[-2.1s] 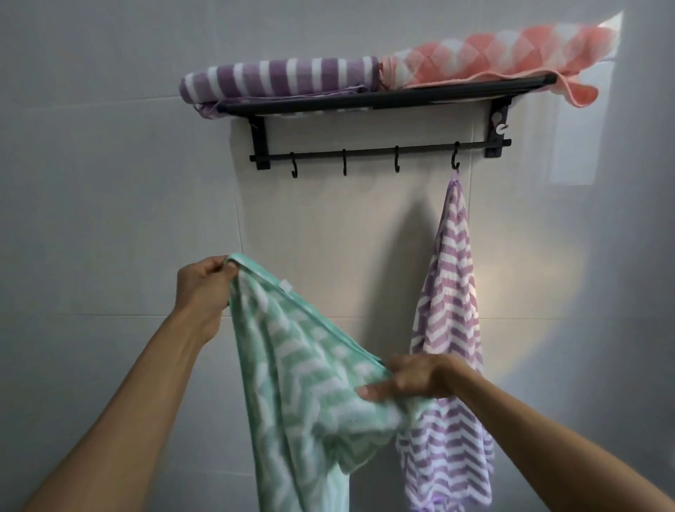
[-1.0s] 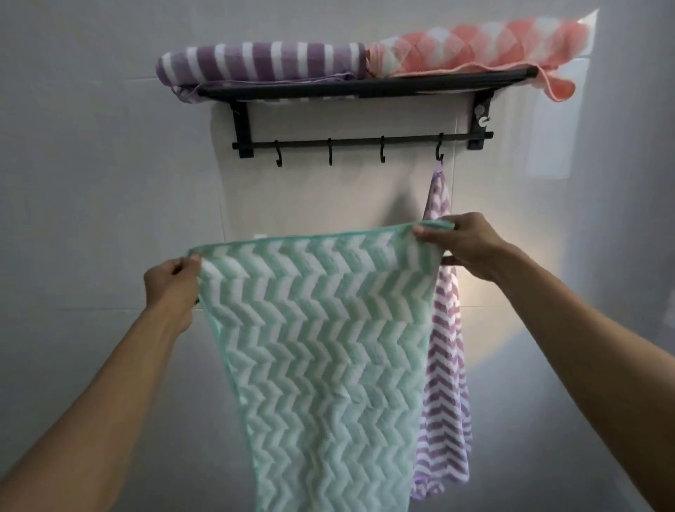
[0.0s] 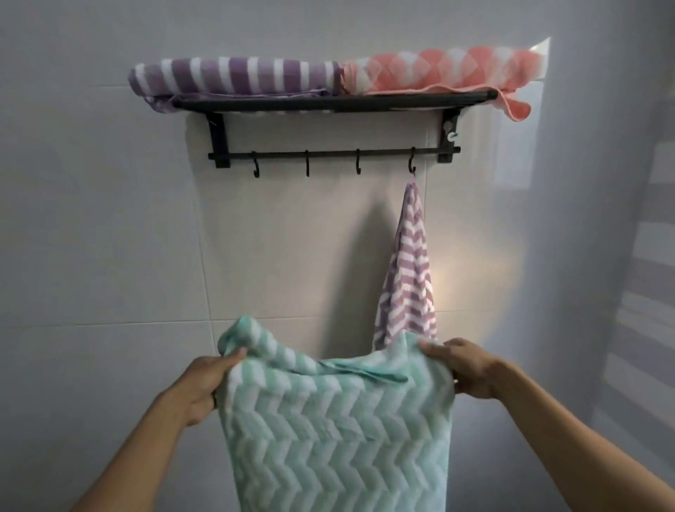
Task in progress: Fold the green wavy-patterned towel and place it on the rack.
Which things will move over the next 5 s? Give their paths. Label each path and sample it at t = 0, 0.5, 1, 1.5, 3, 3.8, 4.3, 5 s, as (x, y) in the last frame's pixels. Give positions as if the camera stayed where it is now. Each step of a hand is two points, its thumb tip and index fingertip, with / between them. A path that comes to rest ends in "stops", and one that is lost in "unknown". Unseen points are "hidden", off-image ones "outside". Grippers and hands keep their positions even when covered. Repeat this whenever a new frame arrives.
green wavy-patterned towel: (340, 433) (345, 419) (320, 392) (327, 401) (331, 434) (330, 435) (329, 454) (323, 384)
left hand: (251, 357)/(252, 371) (263, 349)/(260, 352) (262, 362)/(274, 351) (259, 306)/(264, 302) (244, 319)/(249, 316) (239, 320)/(229, 311) (245, 348)/(237, 326) (237, 338)/(238, 319)
right hand: (417, 349)/(421, 368) (420, 295)/(411, 316) (410, 270)/(398, 278) (415, 295)/(400, 301) (417, 307)/(415, 313) (416, 296)/(422, 292) (419, 324)/(412, 308) (408, 317)/(409, 297)

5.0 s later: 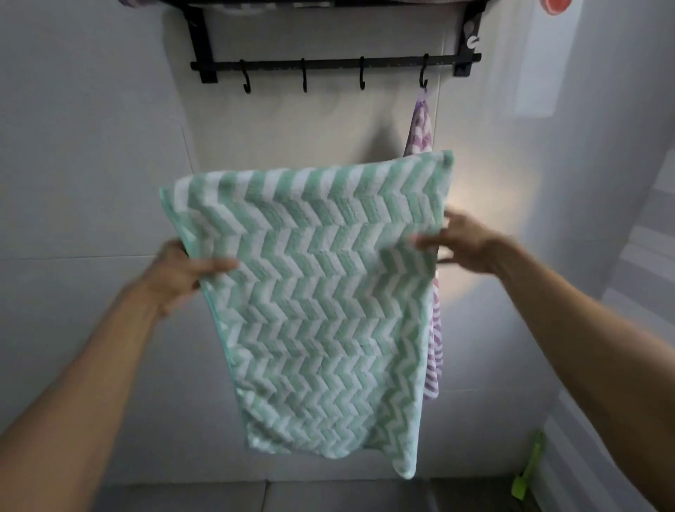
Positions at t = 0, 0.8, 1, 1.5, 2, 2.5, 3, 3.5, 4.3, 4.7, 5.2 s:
green wavy-patterned towel: (322, 306) (342, 395) (325, 371) (326, 348) (324, 336) (312, 337) (298, 334) (293, 359) (285, 185) (298, 244) (291, 283)
left hand: (234, 261)/(235, 244) (240, 306)/(242, 316) (238, 295)/(243, 297) (229, 274)/(222, 277) (227, 261)/(210, 247) (232, 296)/(221, 275) (212, 280)/(212, 287) (212, 326)/(215, 310) (143, 158)/(145, 140) (154, 199)/(156, 215) (165, 259)/(183, 279)
right hand: (409, 241)/(412, 224) (398, 292)/(393, 304) (413, 290)/(398, 300) (420, 273)/(413, 287) (417, 231)/(420, 241) (418, 274)/(413, 262) (401, 280)/(398, 282) (390, 312)/(375, 322) (408, 198)/(416, 185) (422, 211)/(415, 201) (405, 245)/(395, 247)

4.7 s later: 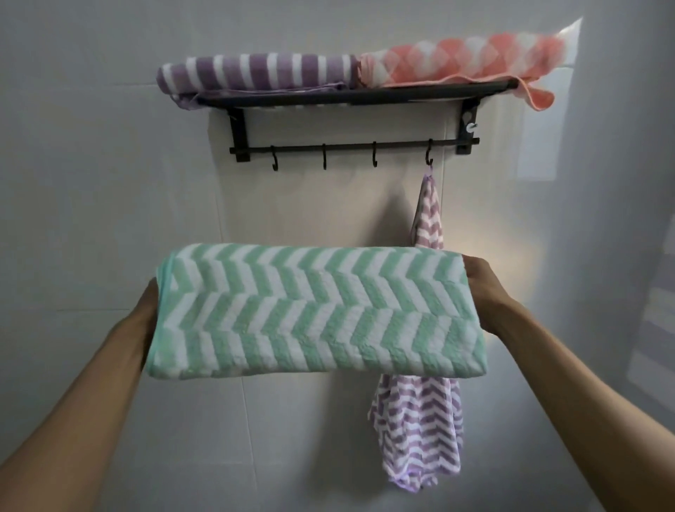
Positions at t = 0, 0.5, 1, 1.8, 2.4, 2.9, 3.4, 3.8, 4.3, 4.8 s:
green wavy-patterned towel: (316, 310) (309, 345) (311, 362) (270, 390) (305, 398) (314, 482) (256, 148) (225, 10) (244, 1) (253, 28)
left hand: (192, 268)/(193, 283) (195, 321)/(209, 340) (190, 329)/(223, 346) (185, 312)/(192, 337) (163, 345)/(181, 378) (89, 467)/(113, 484) outside/(34, 83) outside outside (159, 40)/(161, 42)
right hand: (432, 279)/(425, 271) (417, 311)/(408, 312) (414, 323)/(412, 333) (349, 400)/(343, 396) (442, 364)/(430, 388) (514, 465)/(509, 510) (437, 51)/(430, 101) outside outside (339, 23)/(345, 30)

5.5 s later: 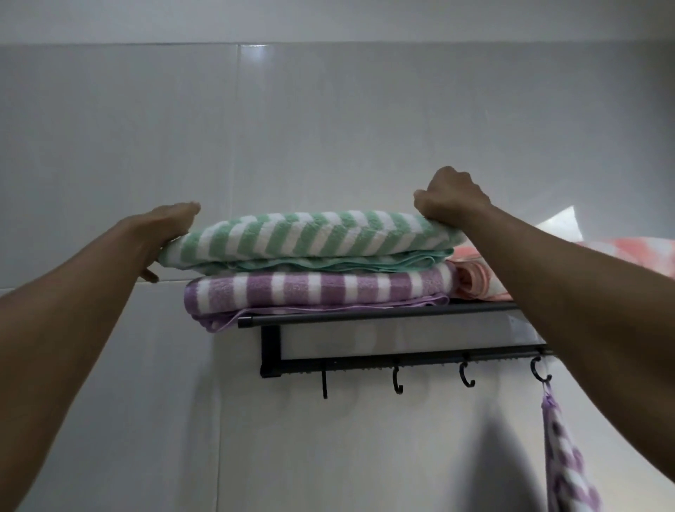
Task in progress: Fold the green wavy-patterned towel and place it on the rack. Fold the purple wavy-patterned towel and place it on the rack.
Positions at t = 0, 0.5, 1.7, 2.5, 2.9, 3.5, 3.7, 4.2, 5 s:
purple wavy-patterned towel: (567, 464) (567, 464) (567, 464) (567, 464) outside outside outside outside hidden
left hand: (199, 205)/(190, 235) (197, 183)/(188, 197) outside outside (581, 487)/(557, 487) (559, 430)/(553, 442) (556, 440)/(564, 462) (539, 504)/(539, 500) unknown
right hand: (422, 197)/(435, 199) (376, 202)/(380, 224) outside outside (594, 468)/(582, 441) (588, 404)/(585, 408) (601, 421)/(599, 423) outside unknown

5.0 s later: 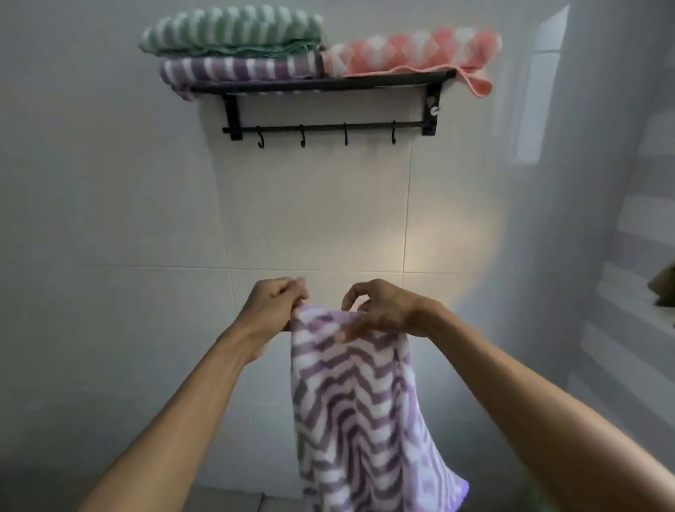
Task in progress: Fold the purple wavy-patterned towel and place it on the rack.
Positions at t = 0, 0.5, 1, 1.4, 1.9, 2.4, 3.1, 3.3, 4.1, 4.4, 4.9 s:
purple wavy-patterned towel: (359, 412) (338, 393) (258, 362) (275, 366) (299, 340) (299, 351) (310, 383) (314, 381) (323, 356) (334, 355) (317, 386)
left hand: (306, 282)/(306, 304) (292, 319)/(299, 319) (201, 288)/(198, 293) (217, 259)/(205, 278) (277, 235)/(278, 234) (221, 236)/(205, 251) (281, 284)/(279, 275) (244, 263)/(246, 264) (279, 247)/(281, 250) (281, 252)/(268, 265) (260, 266)/(254, 275)
right hand: (339, 335)/(346, 319) (276, 296)/(288, 288) (302, 264)/(309, 275) (263, 287)/(277, 283) (276, 226)/(281, 236) (336, 267)/(342, 287) (271, 253)/(278, 267) (318, 312)/(335, 315) (372, 304)/(380, 311) (397, 251)/(389, 260) (380, 272)/(368, 260)

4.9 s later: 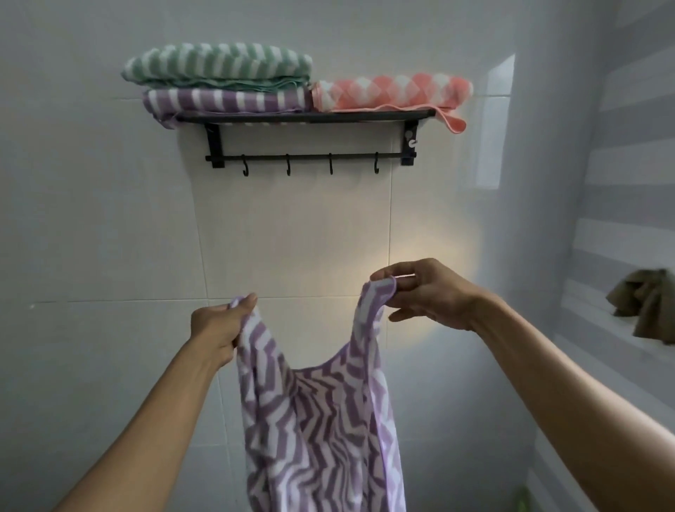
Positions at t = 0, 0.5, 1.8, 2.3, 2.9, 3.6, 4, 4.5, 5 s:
purple wavy-patterned towel: (320, 422) (332, 387) (314, 364) (306, 373) (309, 373) (314, 392) (335, 400) (329, 438) (325, 436)
left hand: (259, 298)/(251, 308) (299, 273)/(308, 280) (211, 236)/(211, 238) (208, 240)/(210, 241) (199, 247)/(208, 253) (216, 281)/(220, 300) (253, 347)/(258, 360) (241, 359)/(238, 369) (235, 344)/(237, 350)
right hand: (388, 301)/(374, 289) (300, 277)/(314, 284) (399, 266)/(397, 263) (421, 251)/(415, 243) (385, 267)/(402, 261) (406, 303)/(397, 312) (383, 339)/(386, 336) (385, 323)/(384, 334) (391, 314)/(388, 325)

